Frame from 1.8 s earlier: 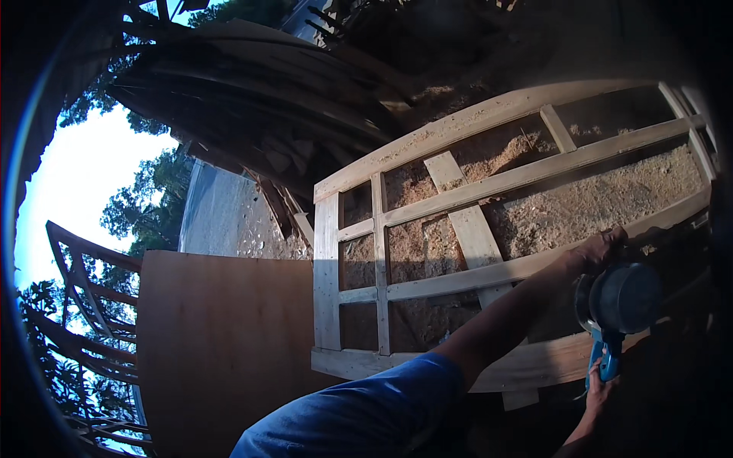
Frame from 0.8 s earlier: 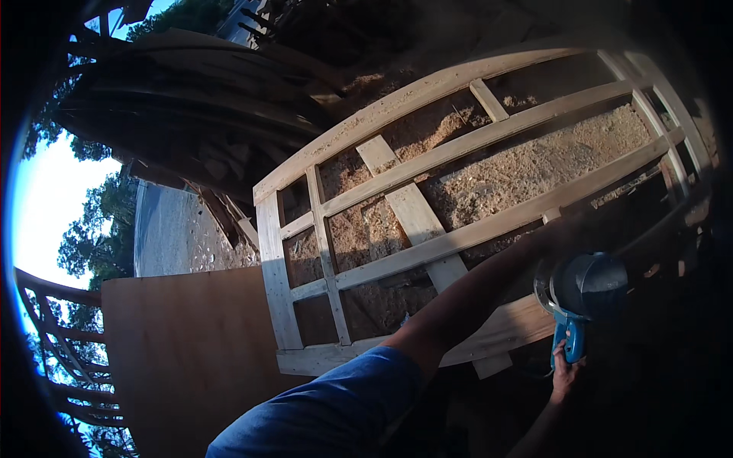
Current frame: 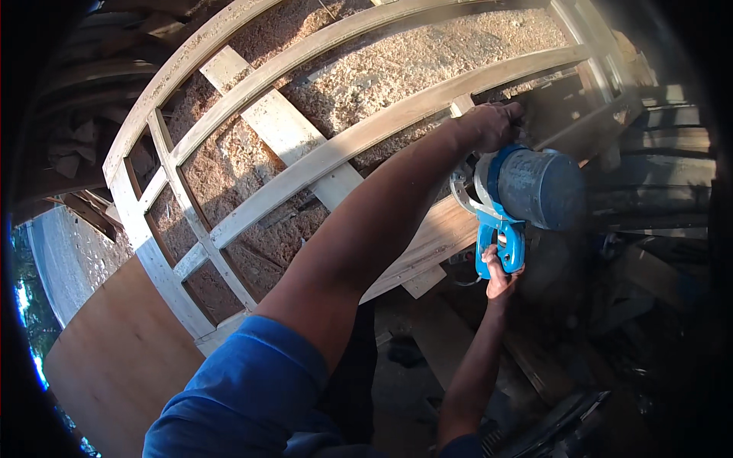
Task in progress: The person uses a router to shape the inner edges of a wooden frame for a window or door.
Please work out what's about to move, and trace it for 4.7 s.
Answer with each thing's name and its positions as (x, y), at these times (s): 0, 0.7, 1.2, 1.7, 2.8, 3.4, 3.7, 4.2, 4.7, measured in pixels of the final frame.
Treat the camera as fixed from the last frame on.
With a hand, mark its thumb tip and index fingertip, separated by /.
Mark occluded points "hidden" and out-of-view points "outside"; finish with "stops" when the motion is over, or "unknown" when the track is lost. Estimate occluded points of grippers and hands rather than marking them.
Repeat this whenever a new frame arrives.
blue and silver wood router: (525, 191) (521, 198) (518, 201) (515, 202) (521, 208) (513, 214) (508, 214) (505, 217) (501, 220)
left hand: (524, 136)/(517, 121) (523, 142)/(516, 125) (519, 141)/(511, 126) (515, 142)/(509, 128) (510, 147)/(506, 133) (501, 153)/(499, 136) (496, 155)/(492, 139) (493, 155)/(486, 143) (489, 157)/(484, 142)
right hand: (486, 258)/(500, 239) (486, 264)/(499, 245) (485, 266)/(497, 245) (485, 269)/(495, 247) (487, 274)/(497, 251) (478, 279)/(490, 257) (475, 280)/(487, 259) (472, 282)/(482, 261) (468, 286)/(479, 264)

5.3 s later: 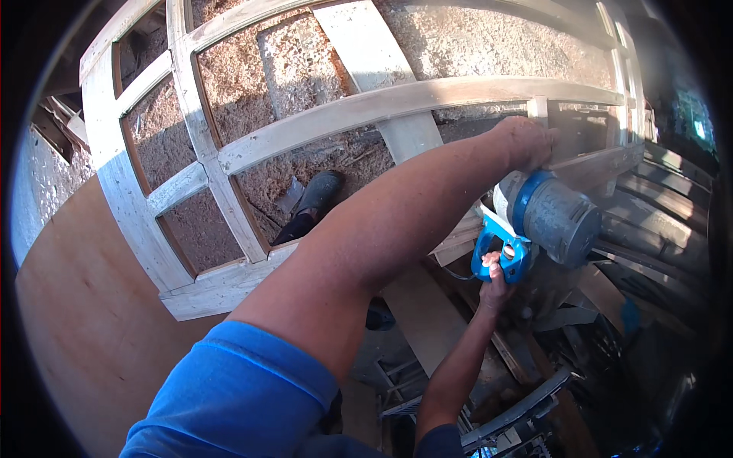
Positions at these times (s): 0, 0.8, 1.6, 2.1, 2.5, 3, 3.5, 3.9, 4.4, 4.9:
blue and silver wood router: (541, 218) (534, 221) (515, 224) (501, 225) (489, 226) (470, 223) (459, 227) (441, 223) (422, 222) (404, 219)
left hand: (551, 162)/(546, 147) (543, 162)/(536, 148) (530, 163)/(525, 145) (519, 167)/(513, 145) (510, 167)/(503, 146) (495, 167)/(489, 147) (480, 172)/(481, 149) (474, 171)/(475, 150) (456, 171)/(461, 150) (442, 172)/(447, 152)
right hand: (493, 266)/(506, 248) (483, 271)/(493, 255) (469, 275)/(479, 261) (458, 279)/(467, 261) (446, 279)/(456, 261) (430, 280)/(443, 265) (415, 285)/(429, 270) (397, 283)/(410, 272) (388, 285)/(402, 282) (376, 281)/(386, 280)

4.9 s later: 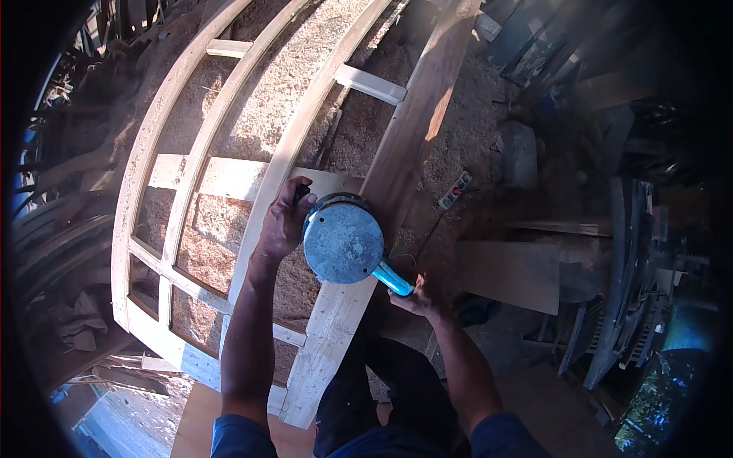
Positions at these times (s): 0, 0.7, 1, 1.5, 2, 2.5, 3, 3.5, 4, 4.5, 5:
blue and silver wood router: (345, 239) (337, 251) (334, 256) (330, 263) (328, 272) (325, 277) (323, 282) (321, 287) (319, 292) (316, 294) (315, 301)
left hand: (314, 197)/(308, 183) (309, 209)/(302, 194) (306, 214)/(300, 199) (303, 221)/(296, 207) (300, 228)/(294, 213) (296, 234)/(290, 220) (294, 240)/(288, 225) (292, 245)/(287, 230) (292, 251)/(284, 235) (290, 252)/(283, 237) (289, 258)/(281, 243)
right hand: (395, 291)/(392, 284) (388, 304)/(387, 283) (384, 310)/(383, 284) (382, 315)/(380, 290) (380, 319)/(377, 298) (379, 321)/(375, 306) (377, 326)/(373, 305) (377, 329)/(372, 309) (375, 334)/(370, 314) (373, 336)/(369, 315) (374, 341)/(369, 320)

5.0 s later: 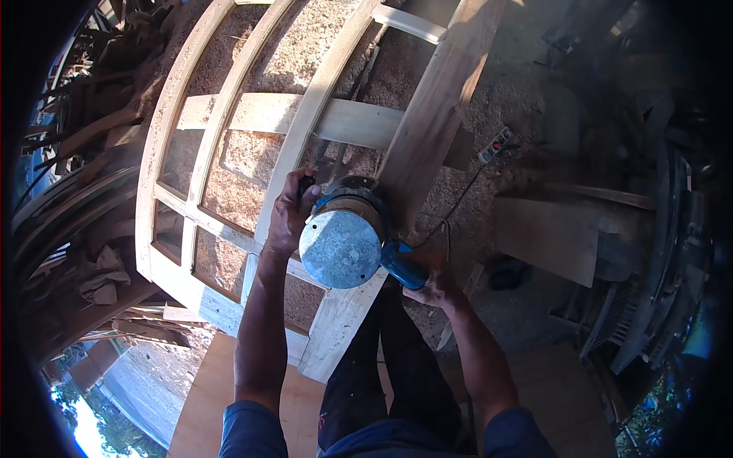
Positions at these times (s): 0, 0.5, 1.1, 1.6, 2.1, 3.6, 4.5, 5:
blue and silver wood router: (344, 237) (342, 241) (339, 245) (341, 253) (338, 260) (341, 273) (358, 261) (362, 261)
left hand: (317, 188)/(311, 173) (315, 192)/(309, 178) (313, 197)/(309, 184) (311, 205)/(306, 190) (307, 214)/(302, 198) (302, 236)/(297, 220) (298, 243)/(290, 227) (301, 253)/(292, 236)
right hand: (404, 287)/(400, 263) (402, 291)/(398, 266) (398, 293)/(394, 271) (397, 299)/(393, 276) (394, 305)/(389, 281) (399, 315)/(394, 293) (420, 291)/(419, 275) (411, 293)/(412, 278)

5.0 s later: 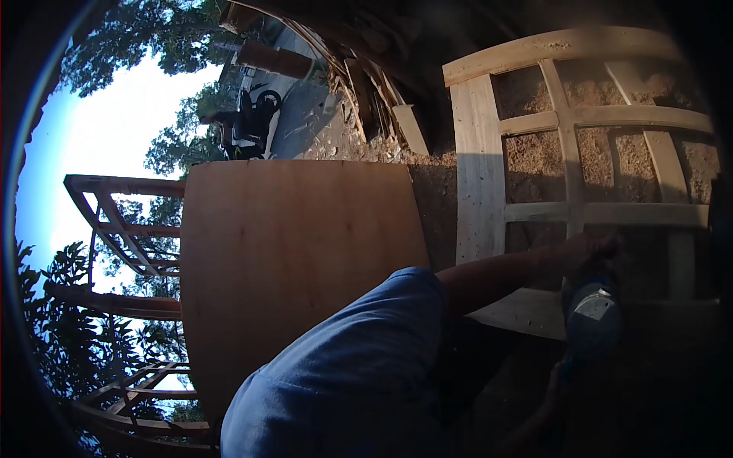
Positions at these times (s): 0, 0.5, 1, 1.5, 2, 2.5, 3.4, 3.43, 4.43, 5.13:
blue and silver wood router: (591, 315) (571, 311) (574, 314) (569, 314) (567, 316) (567, 319) (574, 304) (574, 303) (579, 286) (581, 280)
left hand: (610, 271)/(616, 253) (599, 264)/(604, 249) (596, 264)/(600, 248) (585, 262)/(588, 248) (576, 262)/(579, 248) (568, 269)/(569, 254) (568, 253)/(569, 239) (568, 252)/(569, 238) (567, 237)/(566, 223) (565, 227)/(564, 212)
right hand: (555, 360)/(564, 354) (544, 369)/(559, 359) (552, 369)/(562, 359) (556, 371)/(565, 362) (561, 375)/(575, 356) (571, 379)/(588, 350) (583, 359)/(593, 340) (584, 359)/(594, 339) (595, 342)/(604, 322) (597, 336)/(605, 316)

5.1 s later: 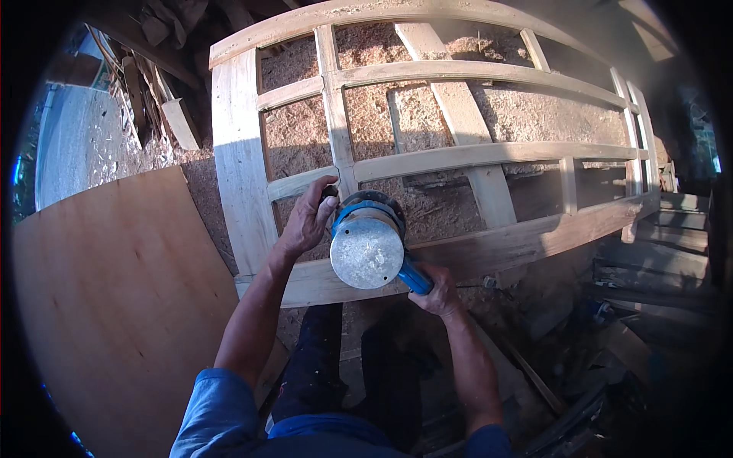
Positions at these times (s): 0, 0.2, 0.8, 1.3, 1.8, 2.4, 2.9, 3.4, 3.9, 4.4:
blue and silver wood router: (369, 243) (365, 242) (368, 236) (367, 232) (364, 225) (359, 217) (355, 211) (353, 209) stops
left hand: (333, 197)/(331, 181) (282, 171)/(278, 155) (300, 179)/(298, 171) (299, 179)/(298, 171) (296, 179)/(298, 172) (296, 180)/(297, 173) stops
right hand: (411, 288)/(412, 267) (406, 288)/(407, 268) (405, 285)/(408, 264) (402, 284)/(406, 262) (397, 279)/(400, 255) (388, 274)/(394, 257) (380, 269)/(387, 256) (370, 272)/(378, 251) (364, 266)/(371, 248) (358, 269)/(368, 248)

